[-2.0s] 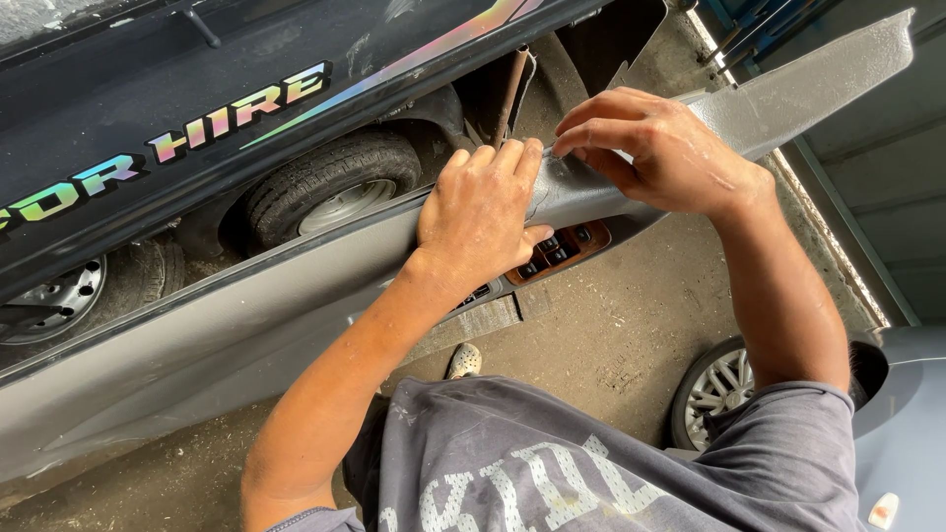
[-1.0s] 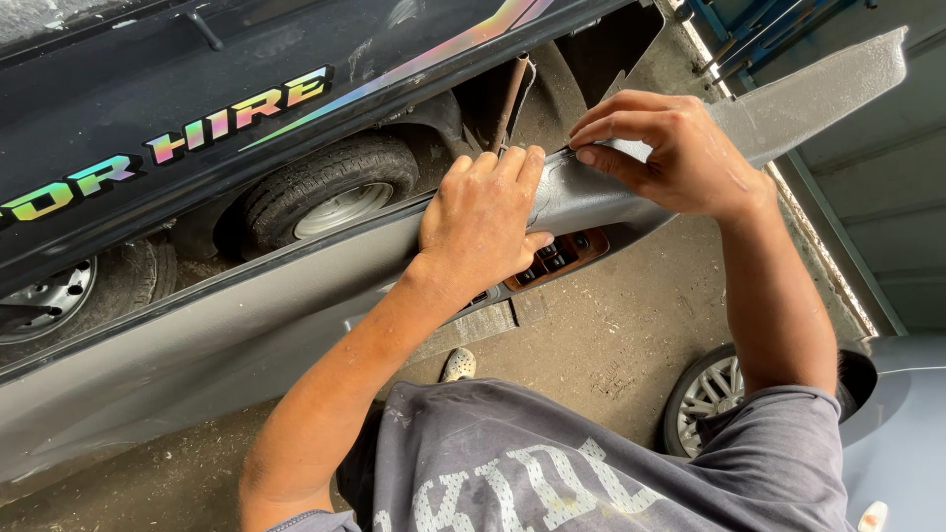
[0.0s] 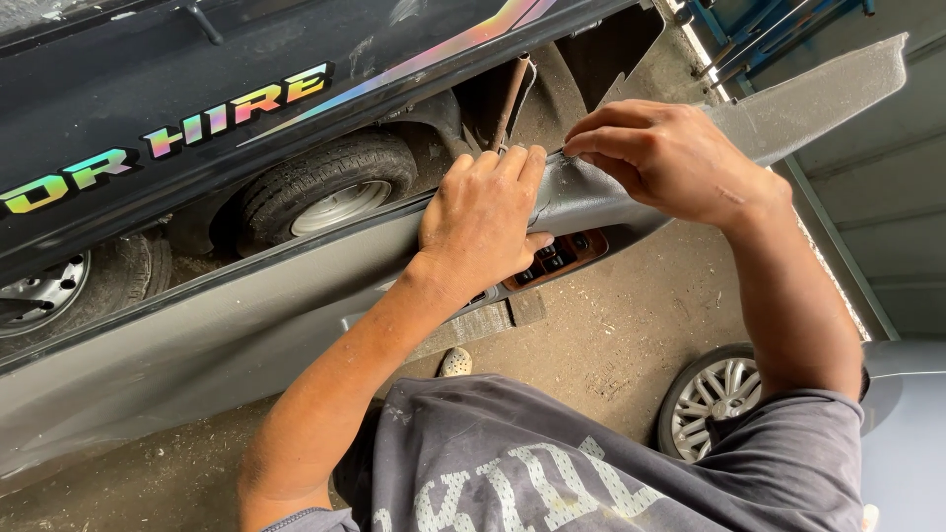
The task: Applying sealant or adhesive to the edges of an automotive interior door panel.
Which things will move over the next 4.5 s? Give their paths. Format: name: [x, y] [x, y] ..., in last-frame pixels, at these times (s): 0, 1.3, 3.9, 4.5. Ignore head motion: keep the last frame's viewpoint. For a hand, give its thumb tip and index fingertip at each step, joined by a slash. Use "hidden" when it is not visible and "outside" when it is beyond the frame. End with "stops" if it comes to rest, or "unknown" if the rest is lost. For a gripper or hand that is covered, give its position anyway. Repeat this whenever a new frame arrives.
gray interior car door panel: [406, 272] [402, 276] [383, 256] [406, 260]
left hand: [545, 246]/[532, 150] [547, 249]/[529, 152] [647, 197]/[620, 189] [583, 216]/[569, 109]
right hand: [585, 162]/[568, 148] [583, 160]/[567, 148] [433, 363]/[441, 353] [643, 168]/[649, 156]

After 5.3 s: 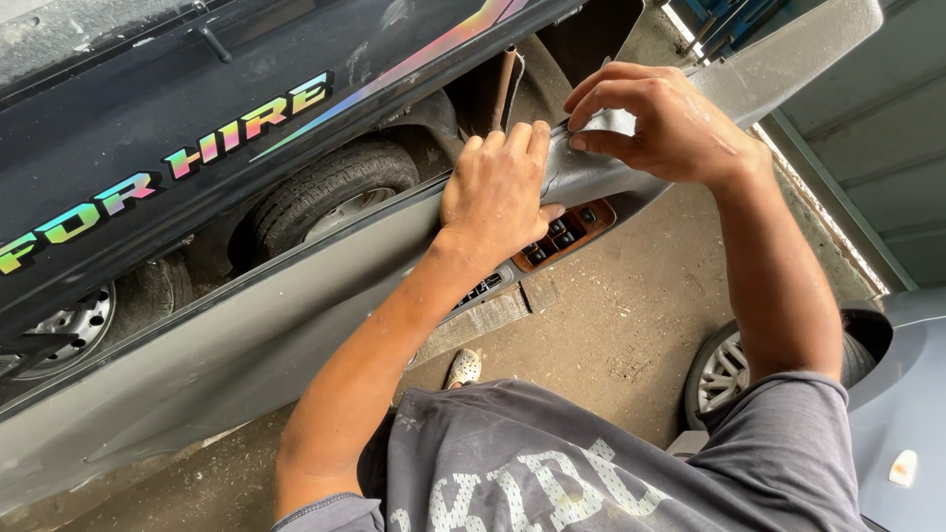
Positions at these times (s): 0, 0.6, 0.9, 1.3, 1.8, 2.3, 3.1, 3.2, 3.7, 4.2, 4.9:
right hand: [575, 146]/[574, 122] [584, 126]/[577, 106] [581, 136]/[567, 122] [582, 144]/[559, 133] [591, 141]/[568, 131] [583, 139]/[568, 136] [580, 148]/[562, 139] [575, 155]/[563, 137] [574, 149]/[566, 119] [585, 127]/[581, 111] [575, 148]/[564, 127]

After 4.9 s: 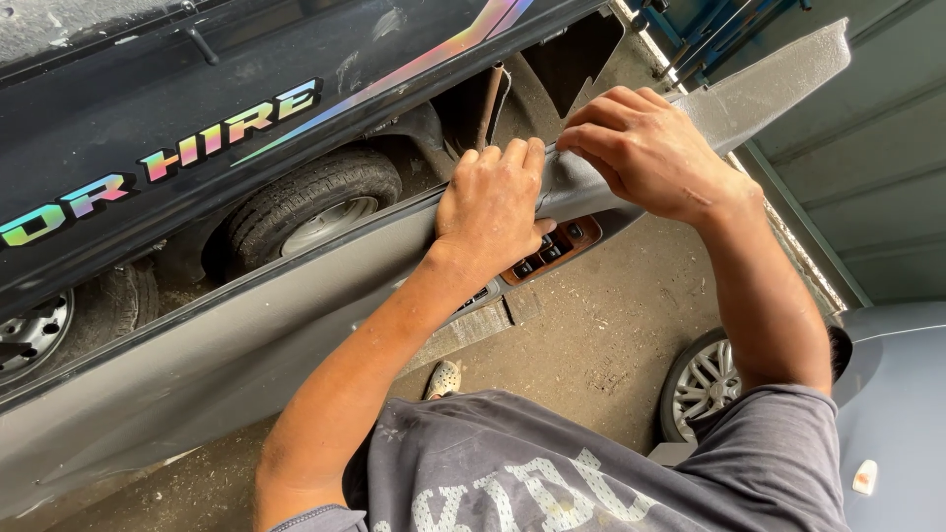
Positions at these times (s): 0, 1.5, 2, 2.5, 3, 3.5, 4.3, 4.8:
gray interior car door panel: [408, 275] hidden hidden hidden [362, 289] [377, 269] [378, 276] [379, 278]
right hand: [571, 159]/[561, 138] [402, 399]/[411, 392] [417, 388]/[421, 392] [422, 395]/[429, 384] [589, 234]/[601, 227] [553, 144]/[555, 129] [558, 147]/[542, 104] [559, 135]/[536, 107]

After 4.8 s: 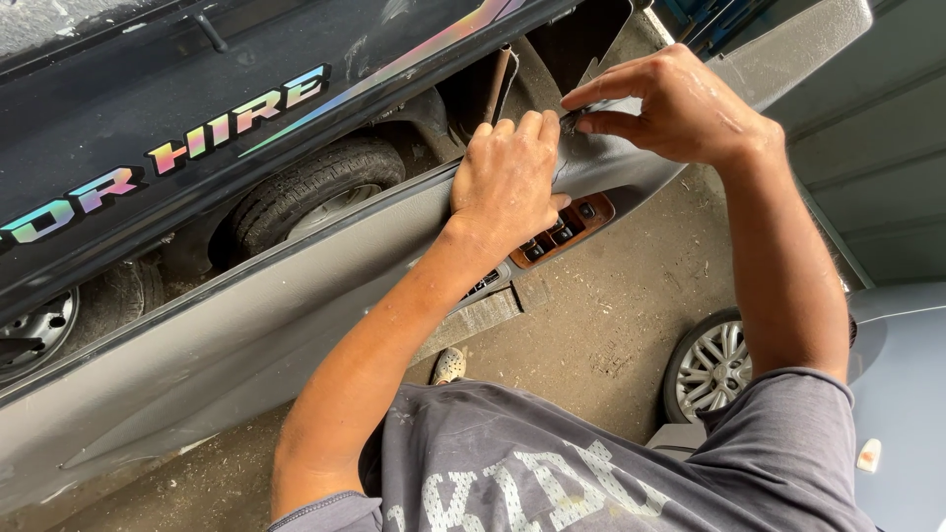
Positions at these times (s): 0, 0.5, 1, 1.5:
right hand: [586, 123]/[566, 98] [582, 120]/[566, 103] [583, 122]/[568, 104] [599, 156]/[581, 82]

